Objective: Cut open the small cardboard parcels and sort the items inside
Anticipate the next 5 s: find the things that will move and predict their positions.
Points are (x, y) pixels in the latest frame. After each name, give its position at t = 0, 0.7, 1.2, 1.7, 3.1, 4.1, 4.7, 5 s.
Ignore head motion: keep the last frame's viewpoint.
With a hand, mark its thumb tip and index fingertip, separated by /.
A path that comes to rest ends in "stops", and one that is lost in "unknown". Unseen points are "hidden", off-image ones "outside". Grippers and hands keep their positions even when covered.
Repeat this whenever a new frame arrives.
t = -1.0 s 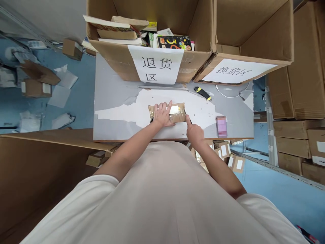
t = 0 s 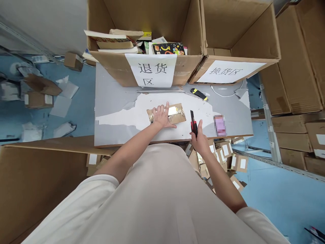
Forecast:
red and black utility knife: (194, 125) (184, 111) (183, 135) (191, 109) (184, 117) (186, 124) (191, 133) (200, 123)
green and white product box: hidden (171, 121) (172, 121) (173, 110) stops
left hand: (176, 126)/(168, 103) (161, 125)/(159, 122) (164, 100)/(164, 93) (154, 118)/(149, 115) (167, 122)/(157, 104) stops
right hand: (191, 132)/(194, 121) (182, 111)/(181, 109) (182, 132)/(180, 131) (189, 109)/(188, 107) (188, 128)/(188, 117) (187, 133)/(189, 122) (193, 140)/(194, 129) (199, 131)/(202, 121)

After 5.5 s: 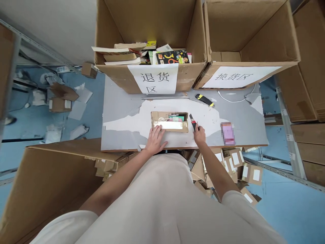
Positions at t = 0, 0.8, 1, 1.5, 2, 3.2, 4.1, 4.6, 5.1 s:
red and black utility knife: (194, 124) (192, 135) stops
green and white product box: (176, 119) (176, 119) (176, 119) (176, 119) (176, 119) (176, 119) (170, 121) stops
left hand: (166, 141)/(165, 129) (164, 143)/(165, 129) (163, 144)/(164, 131) (160, 136)/(159, 117) (155, 132)/(156, 114) (164, 134)/(160, 130) (161, 135)/(151, 113) unknown
right hand: (195, 132)/(198, 124) (162, 119)/(155, 114) (161, 111)/(163, 109) (180, 118)/(179, 113) (181, 133)/(179, 132) (185, 130)/(184, 127) (183, 127)/(181, 124) (182, 127)/(181, 118) (169, 128)/(168, 120)

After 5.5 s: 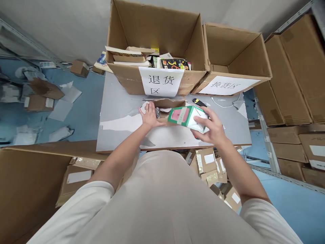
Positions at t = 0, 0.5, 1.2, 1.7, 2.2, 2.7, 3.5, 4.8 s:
green and white product box: (187, 117) (173, 138) (176, 134) (174, 136) (171, 135) (173, 136) (176, 136) hidden
light green bottle: hidden hidden hidden hidden hidden hidden (174, 134) (186, 130)
left hand: (165, 123)/(153, 103) (173, 146)/(173, 124) (163, 136)/(160, 126) (173, 146)/(171, 127) (172, 143)/(171, 129) (172, 144)/(171, 128) (169, 127)/(173, 124) unknown
right hand: (191, 132)/(191, 120) (173, 146)/(169, 136) (189, 139)/(193, 131) (177, 141)/(173, 135) (175, 142)/(172, 136) (179, 140)/(176, 135) (178, 144)/(176, 144) (192, 128)/(191, 117)

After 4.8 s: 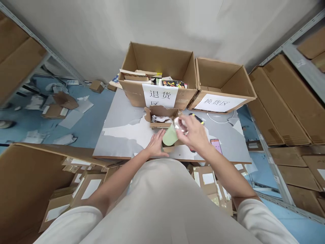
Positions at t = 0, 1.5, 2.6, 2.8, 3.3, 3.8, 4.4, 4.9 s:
green and white product box: hidden (180, 141) (180, 141) (180, 141) (163, 146) (167, 144) (165, 141) (170, 139)
light green bottle: (173, 132) (192, 124) (180, 127) (178, 129) (181, 136) (170, 141) (166, 142) hidden
right hand: (177, 130)/(178, 122) (206, 106)/(198, 100) (199, 110)/(192, 106) (200, 112)/(189, 104) (190, 133)/(193, 122) (170, 147)/(171, 138) (167, 154)/(167, 141) (177, 145)/(182, 134)

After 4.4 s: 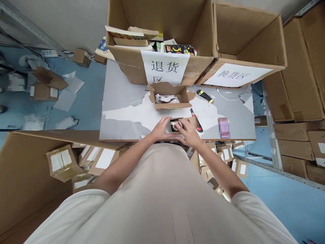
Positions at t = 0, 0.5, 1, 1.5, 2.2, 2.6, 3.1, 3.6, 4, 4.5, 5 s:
small cardboard parcel: (170, 97) (170, 97) (170, 97) (170, 97) (170, 97) (170, 97) (170, 97) (170, 97) (173, 94) (171, 108) (168, 113)
green and white product box: (176, 125) (181, 123) (174, 125) (176, 122) (175, 124) (221, 104) (261, 51) (247, 58) stops
left hand: (176, 137)/(173, 118) (178, 129)/(177, 119) (176, 134)/(172, 115) (173, 130)/(174, 114) (161, 114)/(164, 100) (161, 113)/(164, 101) (164, 116)/(165, 106) (164, 113)/(165, 104) (157, 112)/(155, 105) (155, 119)/(151, 110) (159, 128)/(152, 115)
right hand: (177, 137)/(176, 123) (187, 128)/(192, 115) (176, 134)/(171, 123) (176, 134)/(176, 124) (172, 132)/(173, 125) (216, 117)/(231, 108) (257, 51)/(270, 48) (254, 58)/(258, 59) (186, 108)/(188, 100) (184, 116)/(185, 110) (176, 131)/(185, 118)

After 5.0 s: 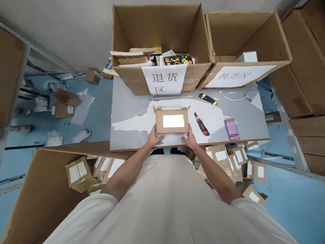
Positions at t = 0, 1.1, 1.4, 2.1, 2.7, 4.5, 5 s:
small cardboard parcel: (172, 121) (228, 151) (248, 167) (273, 192) (275, 216) (238, 176) (238, 176)
crumpled white packing paper: (200, 117) (200, 117) (200, 117) (200, 117) (200, 117) (237, 178) (248, 182)
left hand: (165, 135)/(157, 123) (200, 156)/(204, 139) (214, 164)/(223, 148) (243, 173)/(249, 168) (242, 185)/(243, 169) (237, 170)/(236, 164) (215, 149)/(212, 145)
right hand: (182, 137)/(190, 124) (228, 160)/(238, 149) (250, 176)/(248, 173) (278, 208)/(273, 195) (281, 230)/(276, 223) unknown

